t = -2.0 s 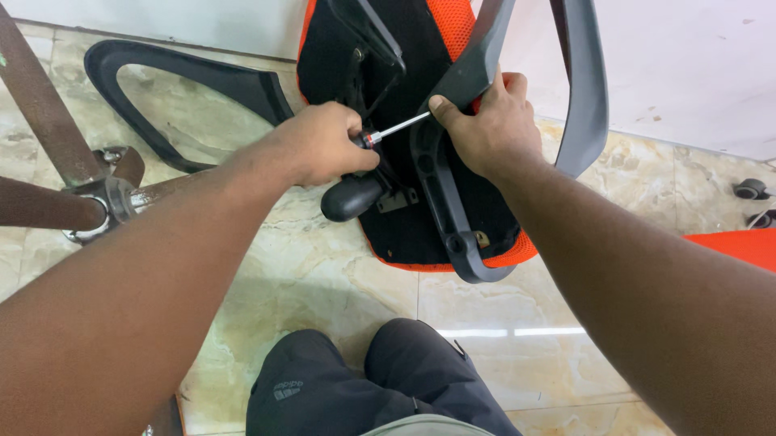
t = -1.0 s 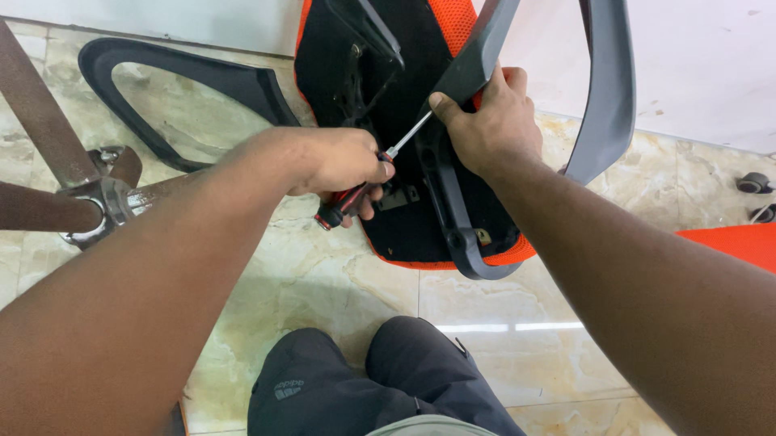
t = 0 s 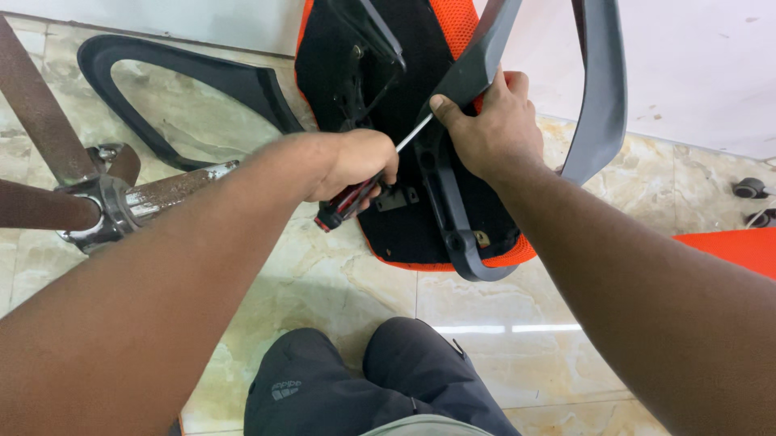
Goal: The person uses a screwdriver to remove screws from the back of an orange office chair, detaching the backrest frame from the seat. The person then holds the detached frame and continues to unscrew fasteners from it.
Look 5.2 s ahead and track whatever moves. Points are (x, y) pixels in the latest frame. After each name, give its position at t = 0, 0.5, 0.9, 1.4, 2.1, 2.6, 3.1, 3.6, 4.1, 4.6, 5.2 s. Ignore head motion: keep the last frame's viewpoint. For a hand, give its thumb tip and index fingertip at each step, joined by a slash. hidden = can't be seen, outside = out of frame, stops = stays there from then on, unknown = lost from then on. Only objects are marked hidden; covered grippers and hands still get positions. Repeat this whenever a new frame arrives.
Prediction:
screwdriver with red and black handle: (376, 173) (394, 187) (379, 154) (367, 150) (372, 161) (379, 145) (396, 155) (393, 140) (388, 139) (393, 131) (390, 128)
gray plastic loop armrest frame: (469, 73) (465, 73) (465, 74) (464, 73) (457, 76) (469, 88) (481, 105) (476, 90) (464, 83) (460, 85) (450, 83)
left hand: (395, 174)/(389, 183) (426, 196)/(406, 188) (402, 162)/(386, 161) (416, 168)/(390, 144) (403, 149)/(392, 158) (435, 127)/(410, 104) (438, 147)/(449, 136) (434, 125)/(443, 115) (422, 117)/(434, 112) (429, 110)/(433, 113) (425, 106)/(419, 104)
right hand: (435, 105)/(468, 83) (433, 106)/(469, 81) (433, 102)/(467, 79) (433, 102)/(469, 83) (426, 102)/(463, 80) (441, 117)/(450, 95) (450, 139)/(461, 109) (449, 126)/(472, 97) (435, 124)/(471, 86) (437, 126)/(466, 87) (445, 122)/(455, 87)

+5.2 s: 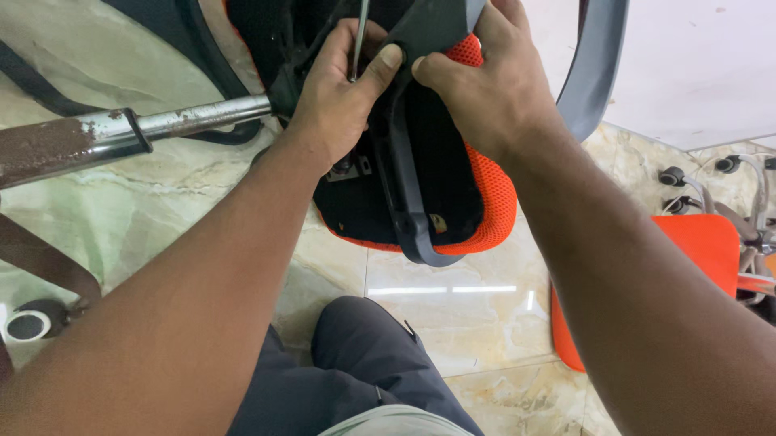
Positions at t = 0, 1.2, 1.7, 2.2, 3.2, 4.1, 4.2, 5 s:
screwdriver with red and black handle: (354, 75) (351, 83) (347, 73) (353, 81) (352, 88) (341, 70) stops
gray plastic loop armrest frame: (430, 24) (433, 22) (413, 12) (416, 17) (403, 4) outside outside (393, 10)
left hand: (399, 51)/(390, 48) (395, 58)/(390, 42) (385, 41)/(383, 28) (384, 59)/(370, 29) (378, 60)/(375, 49) (381, 34)/(387, 36) (376, 41)/(378, 38) (398, 46)/(378, 38)
right hand: (422, 73)/(436, 30) (412, 64)/(440, 21) (455, 71)/(442, 15) (448, 70)/outside (475, 192)/(461, 193) (511, 175)/(508, 182) (510, 173)/(505, 182) (518, 167)/(501, 181)

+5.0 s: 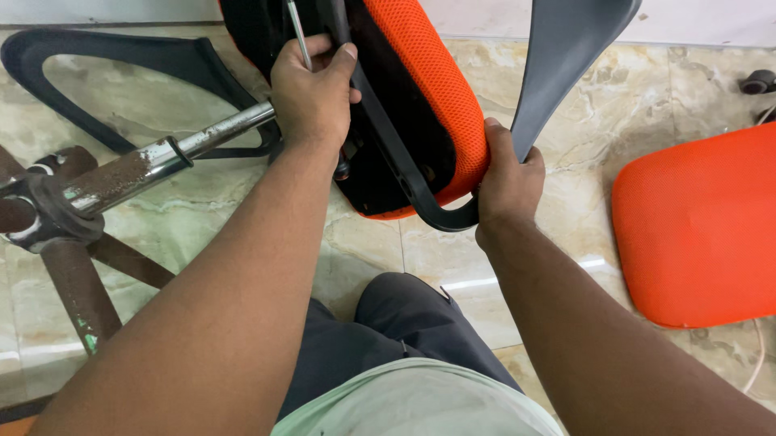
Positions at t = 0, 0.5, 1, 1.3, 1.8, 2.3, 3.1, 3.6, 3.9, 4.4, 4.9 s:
screwdriver with red and black handle: (313, 82) (314, 78) (315, 75) (319, 77) (316, 79) (316, 72) (323, 60) (318, 61) (318, 64) stops
gray plastic loop armrest frame: (336, 15) (338, 14) (342, 8) (342, 6) (338, 6) (341, 1) (348, 2) (342, 3) (343, 6) (345, 1) (348, 2)
right hand: (495, 121)/(496, 141) (491, 130)/(496, 143) (492, 136)/(494, 152) (493, 139)/(495, 154) (492, 143)/(496, 157) (494, 145)/(499, 158) (497, 143)/(499, 158) (490, 147)/(496, 156) (492, 142)/(493, 155) (497, 145)/(487, 160) (492, 138)/(470, 149)

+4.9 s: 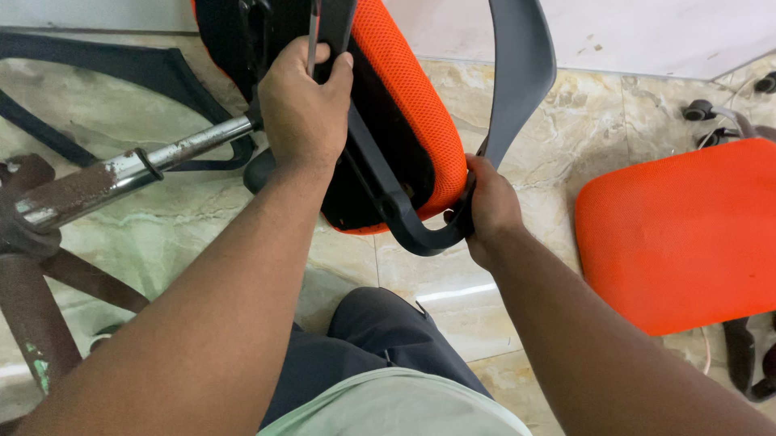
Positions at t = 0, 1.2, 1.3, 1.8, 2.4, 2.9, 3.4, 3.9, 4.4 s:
screwdriver with red and black handle: (309, 78) (307, 95) (305, 95) (305, 89) (304, 94) (303, 91) (307, 82) (309, 83) (314, 87)
gray plastic loop armrest frame: (337, 19) (365, 17) (361, 16) (364, 10) (372, 19) (371, 22) (375, 16) (389, 30) (389, 25)
left hand: (341, 66)/(325, 61) (347, 60)/(346, 53) (347, 62)/(346, 57) (343, 48)/(331, 43) (344, 57)/(343, 40) (346, 56)/(340, 48) (352, 53)/(349, 35) (357, 70)/(369, 59) (358, 66)/(366, 56)
right hand: (470, 156)/(448, 166) (380, 57)/(421, 19) (364, 31)/outside outside (348, 52)/outside (354, 62)/(390, 6) (365, 61)/(388, 10) (363, 64)/(387, 21) (364, 61)/(381, 34)

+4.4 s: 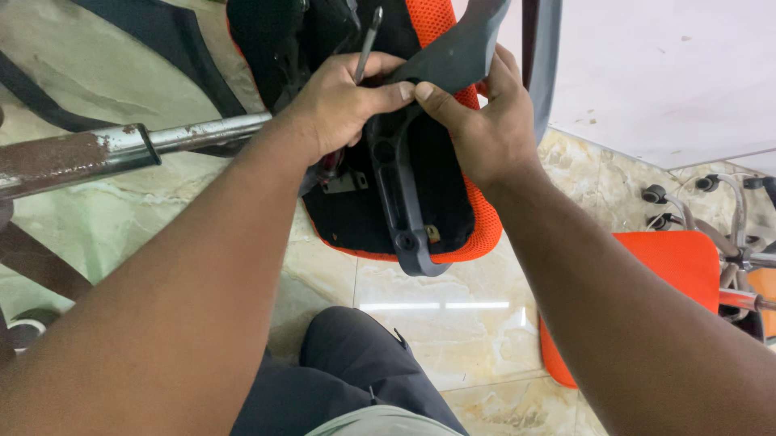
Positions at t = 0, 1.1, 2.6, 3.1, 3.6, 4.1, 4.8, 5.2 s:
screwdriver with red and black handle: (352, 99) (346, 93) (354, 98) (348, 99) (339, 105) (305, 170) (341, 155) (329, 134)
gray plastic loop armrest frame: (451, 61) (444, 53) (432, 44) stops
left hand: (409, 93)/(412, 80) (403, 85)/(406, 81) (401, 73)/(386, 57) (405, 75)/(388, 77) (402, 75)/(375, 85) (336, 118)/(339, 158) (366, 146)/(363, 115) (355, 124)/(374, 102)
right hand: (420, 92)/(439, 67) (411, 86)/(438, 61) (413, 87)/(442, 35) (404, 103)/(457, 26) (392, 108)/(455, 31) (394, 105)/(458, 34) stops

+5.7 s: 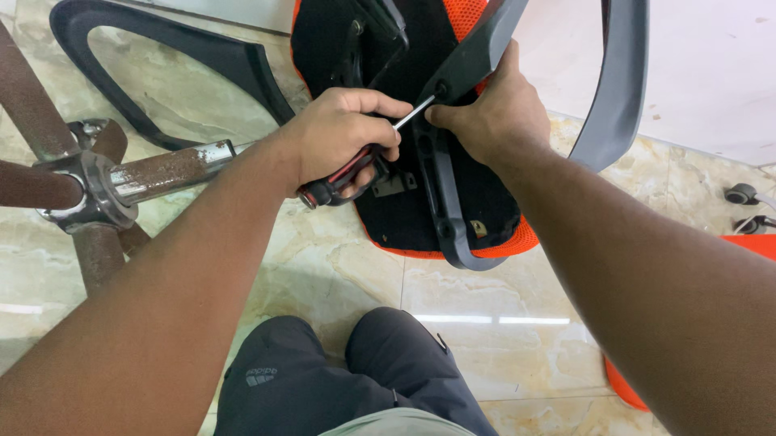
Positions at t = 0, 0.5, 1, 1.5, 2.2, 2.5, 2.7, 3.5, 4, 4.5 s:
screwdriver with red and black handle: (372, 147) (368, 140) (372, 135) (371, 134) (377, 140) (367, 128) (366, 138) (376, 144) (372, 136) (371, 139)
left hand: (394, 137)/(413, 115) (382, 124)/(413, 129) (399, 124)/(370, 163) (385, 144)/(386, 161) (412, 141)/(394, 155) (386, 142)/(368, 116) (353, 152)/(361, 150) (408, 136)/(394, 148) (363, 155)/(371, 146) (402, 147)/(405, 135)

